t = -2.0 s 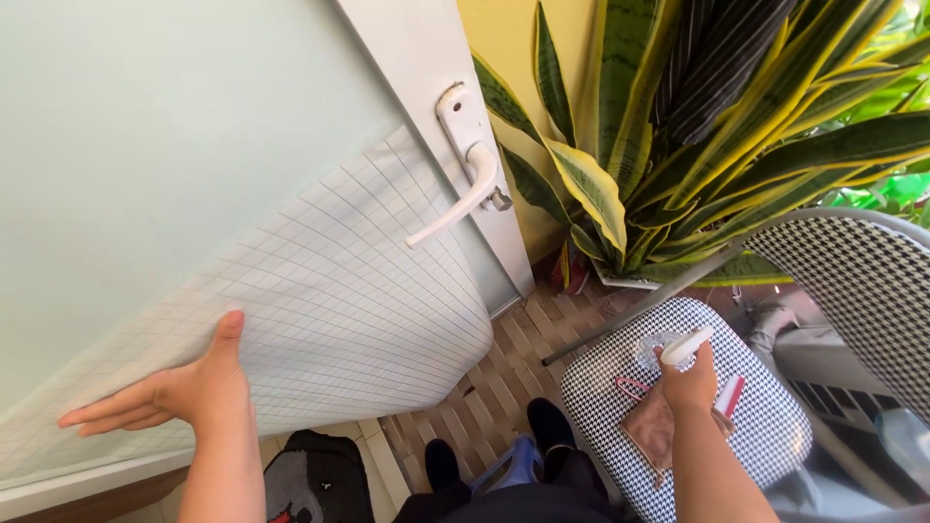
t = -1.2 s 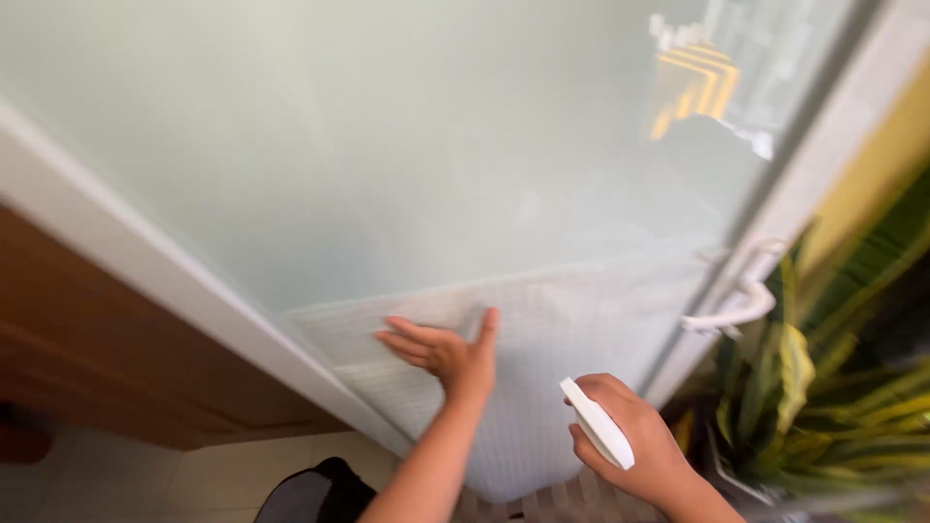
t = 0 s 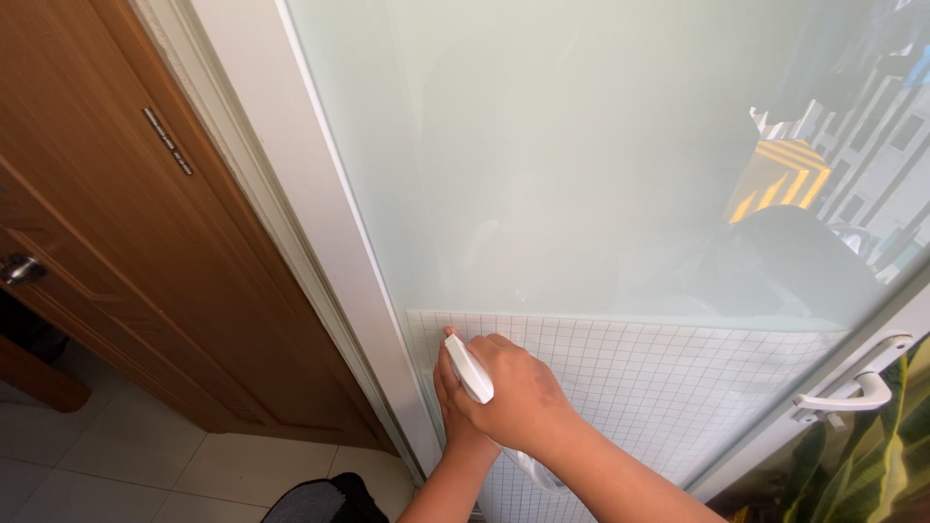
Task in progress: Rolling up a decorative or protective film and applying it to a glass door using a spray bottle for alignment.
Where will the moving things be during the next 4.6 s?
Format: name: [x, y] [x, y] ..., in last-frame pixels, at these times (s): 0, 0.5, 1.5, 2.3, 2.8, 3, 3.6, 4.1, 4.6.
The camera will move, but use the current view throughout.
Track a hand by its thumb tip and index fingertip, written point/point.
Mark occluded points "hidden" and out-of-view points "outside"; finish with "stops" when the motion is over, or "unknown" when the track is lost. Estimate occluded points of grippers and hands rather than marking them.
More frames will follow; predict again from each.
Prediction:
clear spray bottle with white trigger: [491, 401] [595, 393] [688, 407] [719, 408] [716, 411] [719, 411] [557, 394] [642, 407] [735, 427]
grid-backed window film sheet: [610, 395] [575, 405] [592, 402] [593, 404] [595, 405] [595, 402] [619, 394] [581, 402] [597, 406]
left hand: [507, 364]/[452, 343] [534, 392]/[509, 331] [518, 392]/[506, 338] [531, 371]/[473, 328] [555, 361]/[447, 330] [569, 349]/[448, 332] [486, 348]/[452, 333] [577, 342]/[447, 336] [575, 345]/[446, 335]
right hand: [456, 385]/[477, 384] [572, 371]/[572, 363] [676, 397]/[683, 385] [703, 391]/[715, 381] [700, 387]/[712, 382] [701, 384]/[713, 383] [545, 397]/[560, 390] [617, 391]/[618, 381] [713, 383]/[722, 396]

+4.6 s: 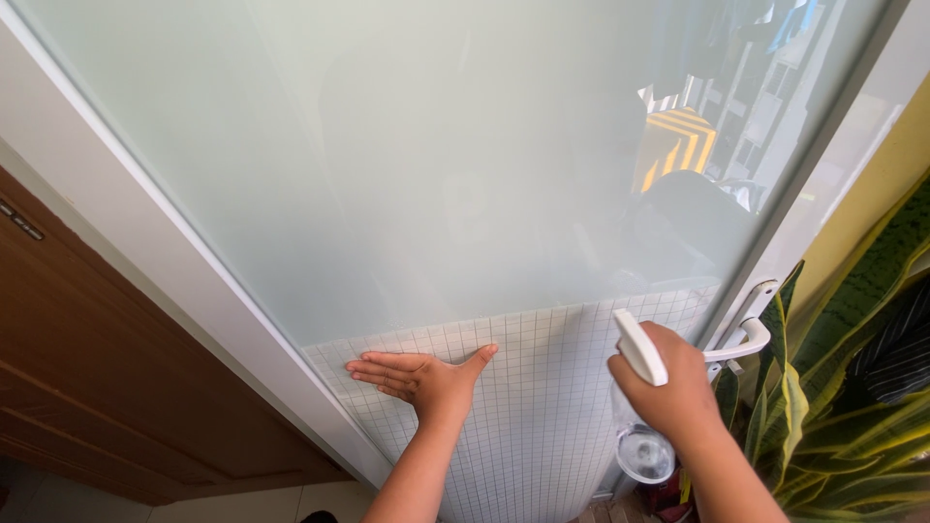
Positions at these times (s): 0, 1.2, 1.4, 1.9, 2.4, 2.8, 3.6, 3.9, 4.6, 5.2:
clear spray bottle with white trigger: [641, 395] [648, 390] [618, 401] [534, 425] [679, 376] [651, 389] [646, 452] [653, 458] [637, 492] [587, 446]
grid-backed window film sheet: [523, 400] [518, 402] [517, 403] [494, 402] [515, 400] [514, 401] [535, 415] [494, 451] [465, 475] [521, 493]
left hand: [495, 342]/[363, 360] [492, 341]/[362, 360] [493, 340]/[362, 359] [494, 343]/[363, 361] [429, 366]/[323, 376] [429, 364]/[324, 392] [423, 444]/[421, 438] [382, 467]/[386, 463] [334, 459]/[334, 438] [485, 414]/[484, 404]
right hand: [617, 357]/[627, 367] [655, 348]/[652, 355] [598, 358]/[600, 354] [508, 398]/[506, 383] [707, 332]/[712, 314] [668, 355]/[678, 331] [641, 418]/[651, 366] [647, 423]/[671, 363] [629, 456]/[600, 439] [567, 466]/[563, 438]

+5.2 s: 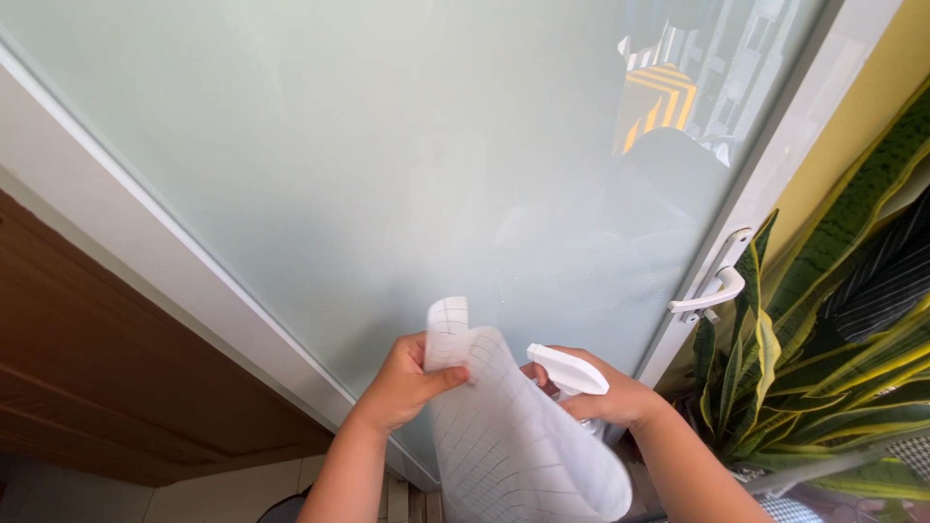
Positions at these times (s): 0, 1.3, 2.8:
clear spray bottle with white trigger: [570, 395] [728, 465] outside
grid-backed window film sheet: [509, 443] [493, 384] [536, 370]
left hand: [471, 371]/[470, 363] [470, 313]/[468, 319] [494, 317]/[490, 321]
right hand: [551, 414]/[548, 389] [719, 441]/[715, 409] outside

